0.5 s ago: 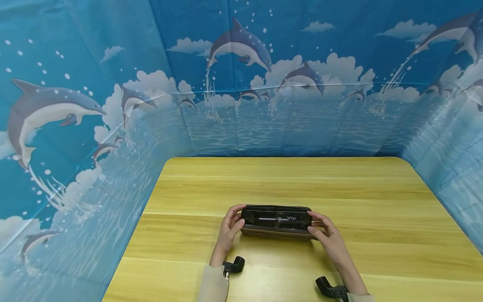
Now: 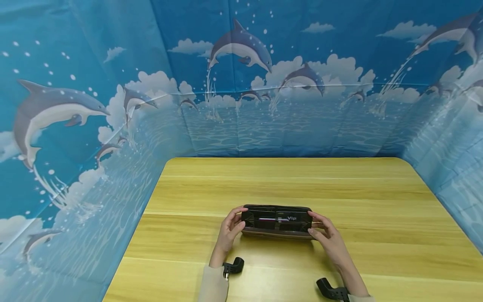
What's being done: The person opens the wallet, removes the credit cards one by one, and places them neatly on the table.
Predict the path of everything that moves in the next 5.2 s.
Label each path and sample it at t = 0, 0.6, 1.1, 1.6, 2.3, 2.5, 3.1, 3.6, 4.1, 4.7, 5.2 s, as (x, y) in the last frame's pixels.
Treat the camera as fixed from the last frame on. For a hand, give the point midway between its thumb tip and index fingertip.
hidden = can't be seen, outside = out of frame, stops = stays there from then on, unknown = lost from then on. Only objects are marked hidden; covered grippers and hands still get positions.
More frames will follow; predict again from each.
right hand: (317, 220) (317, 223) (317, 226) (318, 229) (318, 230) (318, 232) (319, 233) (319, 234) (320, 223) (283, 211) (278, 212)

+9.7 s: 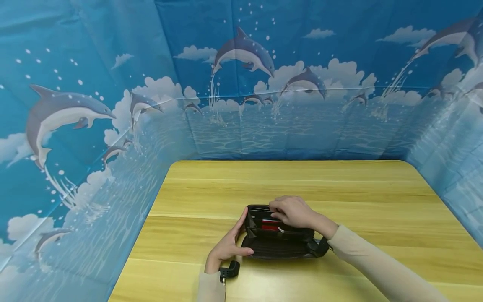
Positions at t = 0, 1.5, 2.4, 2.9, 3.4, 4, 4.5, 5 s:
black credit card with chip: hidden (266, 213) (267, 212) (268, 212) (269, 209) (274, 202) (282, 195) (306, 187)
right hand: (281, 215) (282, 215) (283, 213) (283, 211) (284, 205) (288, 197) (297, 188) (322, 182)

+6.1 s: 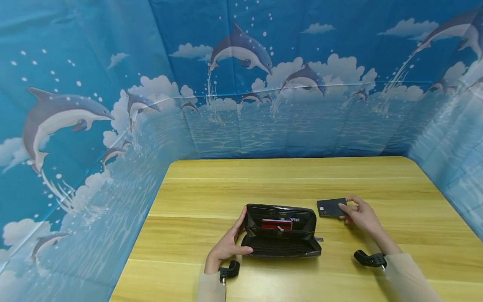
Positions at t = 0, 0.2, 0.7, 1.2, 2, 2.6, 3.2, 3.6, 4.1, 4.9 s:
right hand: (348, 202) (348, 204) (348, 209) (348, 210) (347, 210) (347, 211) (347, 211) (347, 211) (347, 212) (334, 204)

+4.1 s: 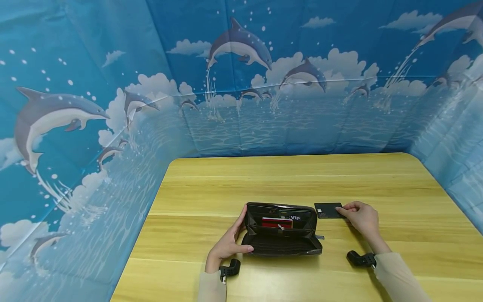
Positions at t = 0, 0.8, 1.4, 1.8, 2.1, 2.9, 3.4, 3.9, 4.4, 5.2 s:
right hand: (348, 209) (335, 202) (297, 213) (283, 213) (283, 212) (282, 214) (282, 214) (283, 213) (284, 209) (283, 214)

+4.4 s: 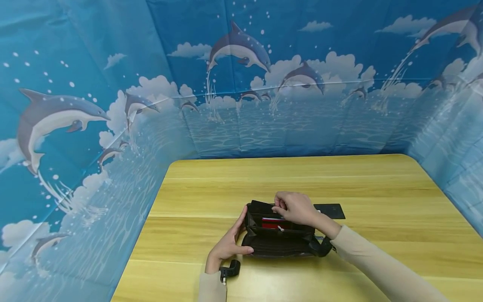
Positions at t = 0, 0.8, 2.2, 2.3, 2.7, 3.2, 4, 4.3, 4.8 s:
black VIP credit card: (266, 210) (266, 211) (266, 209) (266, 209) (267, 209) (270, 203) (282, 194) (298, 188) (332, 190)
right hand: (283, 209) (283, 214) (284, 207) (284, 207) (285, 203) (286, 195) (300, 187) (317, 183) (352, 187)

